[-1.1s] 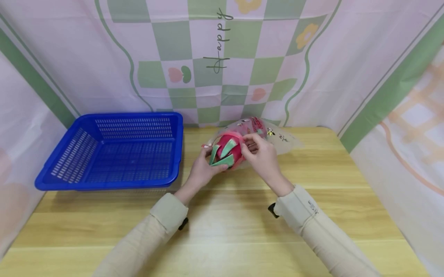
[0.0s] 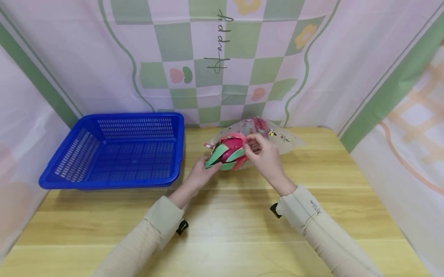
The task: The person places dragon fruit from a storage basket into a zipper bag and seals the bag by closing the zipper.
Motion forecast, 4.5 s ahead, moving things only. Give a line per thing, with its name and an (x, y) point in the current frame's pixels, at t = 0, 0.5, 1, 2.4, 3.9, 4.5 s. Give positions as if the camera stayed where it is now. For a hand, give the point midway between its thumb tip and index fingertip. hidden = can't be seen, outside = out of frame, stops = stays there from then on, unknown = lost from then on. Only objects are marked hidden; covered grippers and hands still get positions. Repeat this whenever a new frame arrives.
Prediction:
pink dragon fruit with green leaves: (231, 152) (232, 152) (233, 153) (248, 143) (260, 140) (258, 140)
left hand: (226, 159) (224, 156) (227, 156) (240, 149) (254, 144) (252, 145)

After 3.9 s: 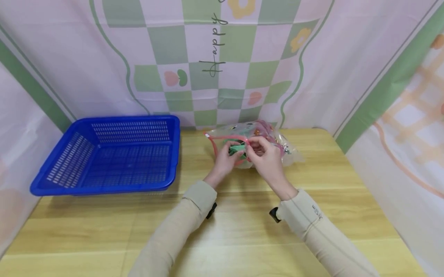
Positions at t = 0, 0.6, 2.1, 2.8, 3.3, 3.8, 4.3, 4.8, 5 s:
clear printed zipper bag with red zip: (253, 143) (251, 144) (250, 145) (251, 147) (250, 150) (250, 150) (248, 154) stops
left hand: (251, 147) (248, 147) (221, 143) (221, 144) (223, 139) (225, 143) (227, 143) (226, 140) (224, 136)
right hand: (256, 144) (254, 146) (253, 148) (248, 160) (242, 169) (246, 177) (244, 150) (247, 134) (248, 135)

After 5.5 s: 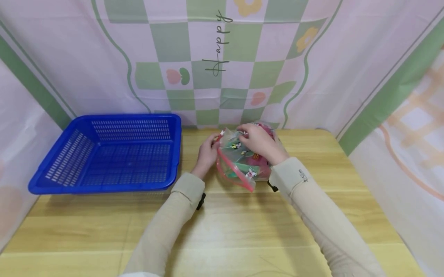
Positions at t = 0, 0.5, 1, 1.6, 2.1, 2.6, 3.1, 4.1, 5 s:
left hand: (230, 138) (234, 141) (238, 133) (237, 134) (237, 139) (238, 141) (243, 141) (236, 149) (238, 154)
right hand: (247, 133) (240, 135) (240, 134) (241, 129) (246, 121) (246, 123) (248, 133) (249, 120) (253, 121)

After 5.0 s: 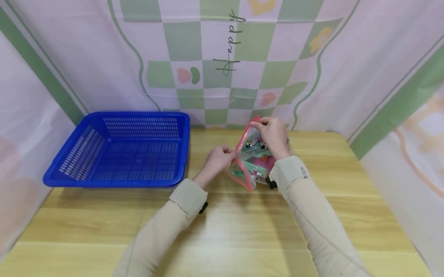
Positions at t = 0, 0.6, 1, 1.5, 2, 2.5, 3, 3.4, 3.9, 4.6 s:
left hand: (246, 155) (243, 155) (240, 152) (242, 153) (240, 159) (240, 167) (243, 172) (243, 171) (240, 173) unknown
right hand: (262, 121) (264, 118) (246, 135) (246, 136) (248, 132) (250, 131) (251, 130) (256, 128) (255, 128) unknown

